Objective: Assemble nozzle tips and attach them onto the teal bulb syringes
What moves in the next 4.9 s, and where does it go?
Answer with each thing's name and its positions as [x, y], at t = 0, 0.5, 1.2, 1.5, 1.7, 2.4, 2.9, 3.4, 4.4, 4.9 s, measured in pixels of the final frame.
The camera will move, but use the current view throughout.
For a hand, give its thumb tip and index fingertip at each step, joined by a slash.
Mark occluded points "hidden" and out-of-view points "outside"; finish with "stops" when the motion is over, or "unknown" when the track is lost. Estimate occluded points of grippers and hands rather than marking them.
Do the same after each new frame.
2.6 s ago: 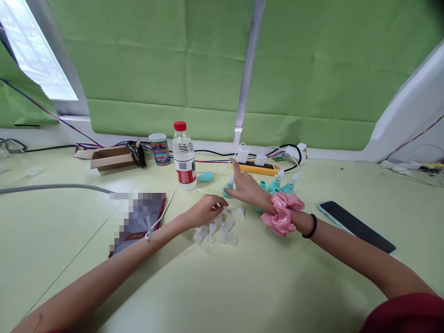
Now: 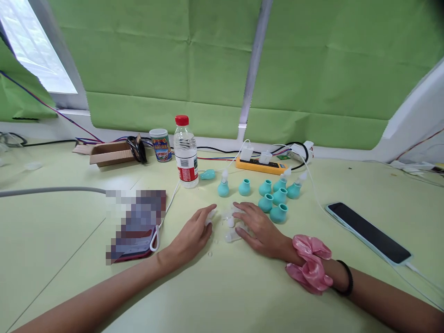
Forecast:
pile of translucent nozzle parts: [229, 225] [229, 225] [231, 220] [228, 218] [226, 222] [231, 220] [228, 221] [230, 217] [237, 207] [237, 207]
left hand: [209, 226]/[218, 209] [228, 246]/[227, 212] [230, 233]/[233, 208] [223, 221]/[227, 203] [222, 238]/[221, 229] [216, 243]/[221, 234] [216, 233]/[220, 231] [214, 234]/[224, 234] [229, 243]/[238, 245] [223, 231]/[229, 232]
right hand: [237, 233]/[231, 219] [228, 241]/[224, 208] [230, 231]/[225, 214] [234, 221]/[229, 216] [231, 230]/[226, 218] [234, 226]/[230, 212] [234, 226]/[229, 211] [235, 233]/[229, 219] [235, 224]/[235, 217] [240, 249]/[230, 236]

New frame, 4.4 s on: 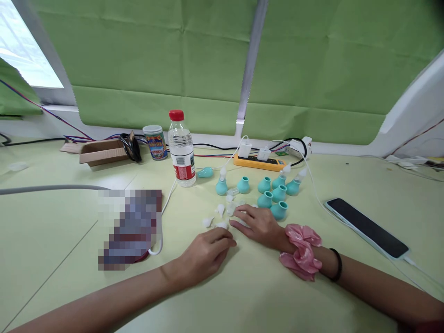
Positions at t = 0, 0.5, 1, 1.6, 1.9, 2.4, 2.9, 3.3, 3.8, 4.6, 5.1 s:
teal bulb: [279, 211] [279, 211] [279, 211] [279, 211] [279, 211] [279, 211] [279, 211] [279, 211] [279, 211] [278, 212] [273, 222]
clear plastic connector tube: hidden [229, 243] [231, 233] [229, 236] [230, 237] [227, 236] [227, 237] [228, 237] [229, 238] [229, 239] [225, 238]
left hand: [228, 245]/[238, 247] [222, 232]/[228, 232] [225, 235]/[232, 232] [229, 239]/[235, 232] [230, 238]/[237, 238] [225, 238]/[234, 236] [225, 238]/[232, 236] [226, 239]/[232, 235] [226, 241]/[235, 237] [225, 242]/[233, 234] [223, 241]/[230, 234]
right hand: [234, 224]/[234, 217] [239, 250]/[228, 237] [230, 238]/[231, 232] [231, 242]/[234, 241] [231, 242]/[232, 241] [234, 240]/[231, 233] [235, 241]/[232, 238] [235, 240]/[231, 237] [240, 231]/[238, 230] [279, 212]/[276, 202] [276, 228]/[273, 221]

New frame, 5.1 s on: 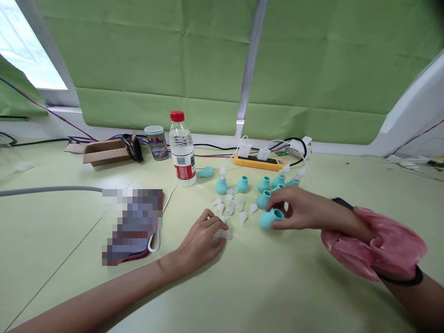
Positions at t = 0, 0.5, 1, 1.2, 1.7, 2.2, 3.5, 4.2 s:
teal bulb: [271, 219] [242, 238] [251, 229] [251, 232] [252, 239] [256, 247] [255, 229] [255, 238]
clear plastic connector tube: [224, 235] [219, 233] [228, 219] [232, 226] [232, 233] [232, 240] [241, 225] [238, 234]
white nozzle tip: [223, 218] [223, 218] [223, 218] [223, 218] [223, 218] [223, 218] [226, 226] [225, 232]
left hand: [222, 239]/[229, 231] [221, 237]/[223, 229] [227, 223]/[228, 214] [231, 227]/[232, 222] [232, 236]/[236, 229] [232, 243]/[239, 239] [232, 234]/[229, 221] [230, 242]/[233, 231]
right hand: [274, 225]/[270, 219] [239, 255]/[237, 235] [247, 233]/[248, 232] [247, 235]/[248, 233] [243, 245]/[250, 249] [244, 251]/[246, 260] [247, 232]/[253, 228] [242, 247]/[249, 244]

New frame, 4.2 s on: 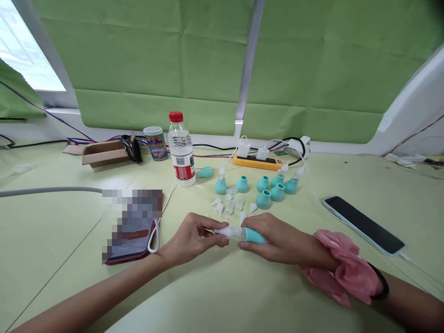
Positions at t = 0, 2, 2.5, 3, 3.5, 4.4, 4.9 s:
teal bulb: [254, 237] hidden [246, 176] stops
clear plastic connector tube: [237, 233] hidden [245, 166] [247, 167] stops
clear plastic connector tube: hidden hidden hidden hidden [230, 207] [233, 219] [230, 224]
white nozzle tip: [225, 231] hidden [245, 160] [251, 162] stops
left hand: [230, 241]/[233, 230] [223, 223]/[231, 217] [220, 223]/[230, 215] [213, 215]/[223, 208] [208, 218]/[215, 209] [220, 226]/[224, 225] [222, 227]/[227, 227]

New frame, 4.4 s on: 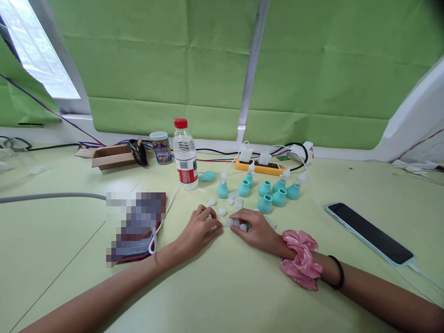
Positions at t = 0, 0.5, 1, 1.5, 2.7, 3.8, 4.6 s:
clear plastic connector tube: [234, 223] [231, 228] [230, 232] stops
left hand: [221, 229]/[225, 229] [223, 231]/[228, 230] [227, 233]/[230, 232] [224, 231]/[227, 227] [223, 232]/[226, 233] [224, 234]/[227, 238] [225, 238]/[226, 239]
right hand: [233, 227]/[228, 221] [232, 233]/[229, 227] [230, 238]/[226, 232] [229, 238]/[225, 228] [229, 238]/[225, 232] [228, 239]/[226, 235] [230, 242]/[226, 227]

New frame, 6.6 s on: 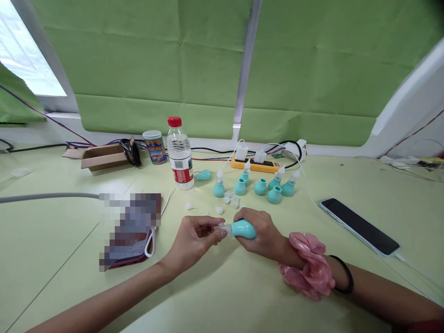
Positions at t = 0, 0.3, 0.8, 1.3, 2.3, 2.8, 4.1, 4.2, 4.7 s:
teal bulb: [244, 229] [244, 228] [255, 212] [222, 242] [207, 243] [208, 246] [202, 239] stops
clear plastic connector tube: [226, 229] [224, 229] [246, 189] [226, 226] [221, 234] [222, 237] [215, 229] [214, 229] [213, 225]
white nozzle tip: [239, 232] [239, 232] [239, 232] [237, 231] [233, 230] [232, 231] [224, 224] [222, 223] [220, 220]
left hand: [229, 232]/[227, 224] [228, 235]/[229, 225] [220, 219]/[220, 199] [221, 224]/[230, 219] [225, 240]/[228, 235] [224, 241]/[228, 231] [219, 234]/[222, 232] [217, 233]/[221, 231] [216, 229]/[222, 226]
right hand: [239, 229]/[236, 227] [233, 240]/[234, 231] [245, 196]/[237, 208] [222, 243]/[225, 230] [237, 237]/[224, 231] [234, 234]/[224, 236] [225, 242]/[220, 234] [224, 237]/[222, 233] [224, 229]/[223, 234]

